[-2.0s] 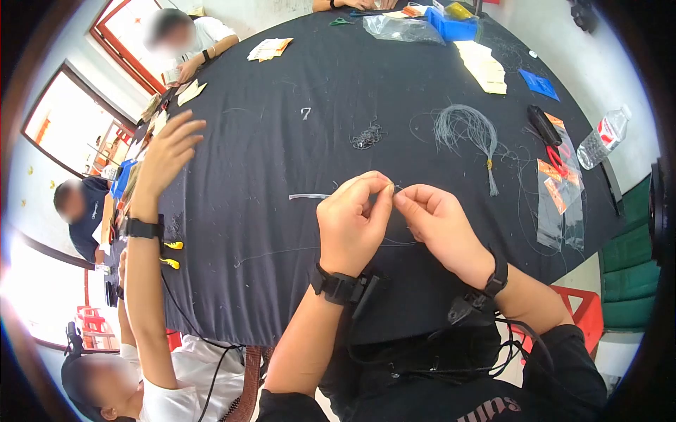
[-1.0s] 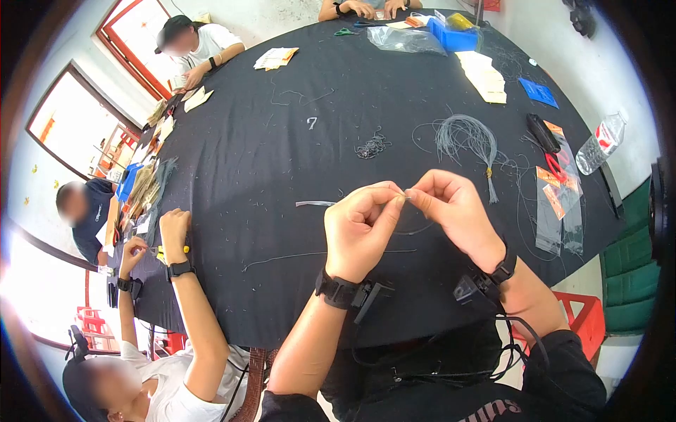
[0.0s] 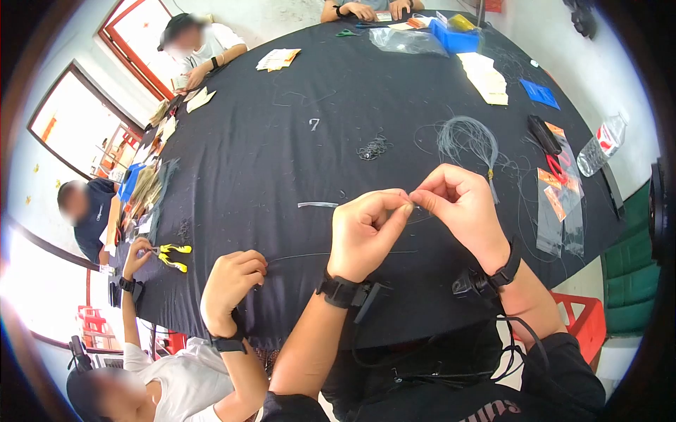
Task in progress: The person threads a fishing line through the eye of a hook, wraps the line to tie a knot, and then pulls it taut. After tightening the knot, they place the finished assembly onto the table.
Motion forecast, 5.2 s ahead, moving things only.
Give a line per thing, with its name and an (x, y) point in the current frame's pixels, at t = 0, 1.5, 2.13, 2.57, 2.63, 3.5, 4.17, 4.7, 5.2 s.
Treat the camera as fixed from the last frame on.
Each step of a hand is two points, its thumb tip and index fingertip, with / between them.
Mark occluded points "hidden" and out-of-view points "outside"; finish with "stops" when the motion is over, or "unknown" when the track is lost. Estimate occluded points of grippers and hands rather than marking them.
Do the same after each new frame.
small metal fishing hook: (412, 204) (370, 177) (414, 199) (393, 188) (395, 189) (406, 194) (414, 199) (421, 202) (401, 192)
strand of thin fishing line: (419, 212) (392, 205) (419, 198) (419, 185) (419, 185) (417, 198) (418, 199) (425, 202) (437, 176)
left hand: (403, 208)/(403, 204) (360, 182)/(366, 176) (407, 200)/(409, 198) (381, 191)/(387, 187) (386, 191)/(391, 189) unknown
right hand: (416, 196)/(421, 196) (410, 205)/(410, 190) (424, 197)/(430, 195) (441, 178)/(449, 179) (434, 183)/(443, 180) (422, 202)/(429, 194) (421, 198)/(428, 194) (432, 199)/(435, 197) (478, 150)/(478, 155)

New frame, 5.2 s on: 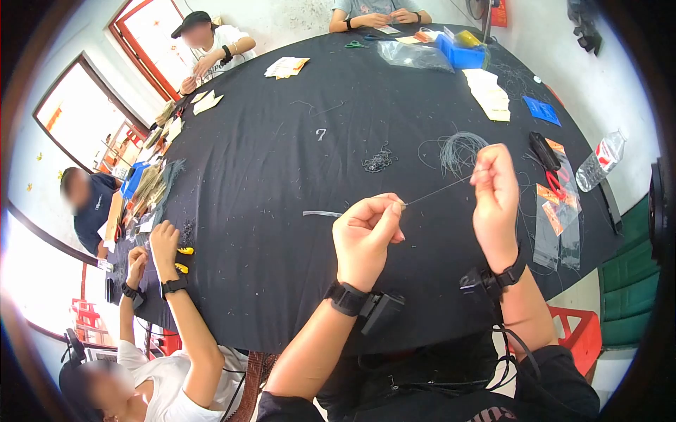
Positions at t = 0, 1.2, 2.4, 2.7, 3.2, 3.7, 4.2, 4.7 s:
small metal fishing hook: (405, 205) (395, 200) (416, 217) (416, 220) (419, 215) (419, 220) (415, 224) (419, 234)
strand of thin fishing line: (439, 190) (478, 178) (420, 217) (419, 220) (422, 217) (417, 219) (413, 221) (416, 232)
left hand: (396, 204)/(400, 205) (384, 201)/(389, 201) (401, 219)/(403, 219) (404, 223)/(402, 221) (404, 216)/(406, 216) (415, 224)/(412, 213) (412, 217)/(409, 216) (420, 236)/(407, 232)
right hand: (480, 167)/(480, 172) (566, 153)/(566, 146) (428, 216)/(428, 218) (425, 221)/(421, 221) (429, 220)/(427, 217) (428, 222)/(425, 216) (425, 228)/(422, 221) (428, 236)/(424, 226)

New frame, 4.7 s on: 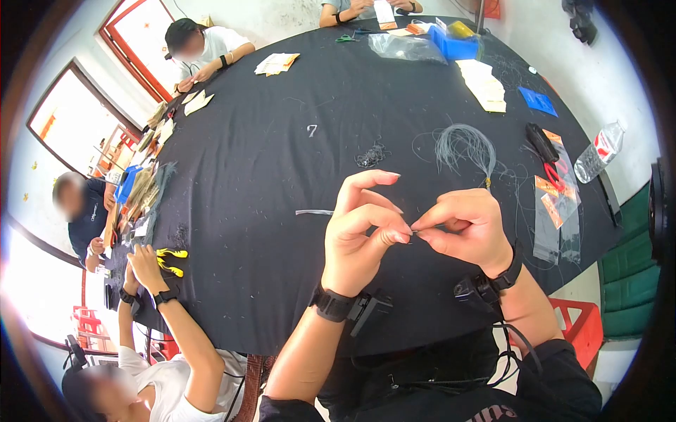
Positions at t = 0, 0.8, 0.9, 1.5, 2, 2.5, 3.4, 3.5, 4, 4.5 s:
small metal fishing hook: (414, 232) (415, 233) (415, 231) (415, 224) (414, 218) (416, 217) (414, 213) (416, 215) (409, 211) (399, 210)
strand of thin fishing line: (411, 230) (412, 231) (412, 230) (413, 223) (412, 219) (415, 219) (413, 215) (415, 217) (408, 212) (406, 210)
left hand: (415, 234)/(402, 231) (418, 241)/(402, 224) (416, 234)/(402, 219) (409, 225)/(401, 224) (405, 221)/(397, 220) (406, 224)/(401, 216) (399, 223)/(405, 212) (399, 223)/(404, 213) (395, 212)/(392, 215) (383, 204)/(392, 209)
right hand: (424, 234)/(419, 224) (426, 237)/(420, 226) (426, 235)/(420, 225) (425, 228)/(423, 216) (422, 224)/(419, 212) (422, 216)/(420, 213) (420, 207)/(418, 213) stops

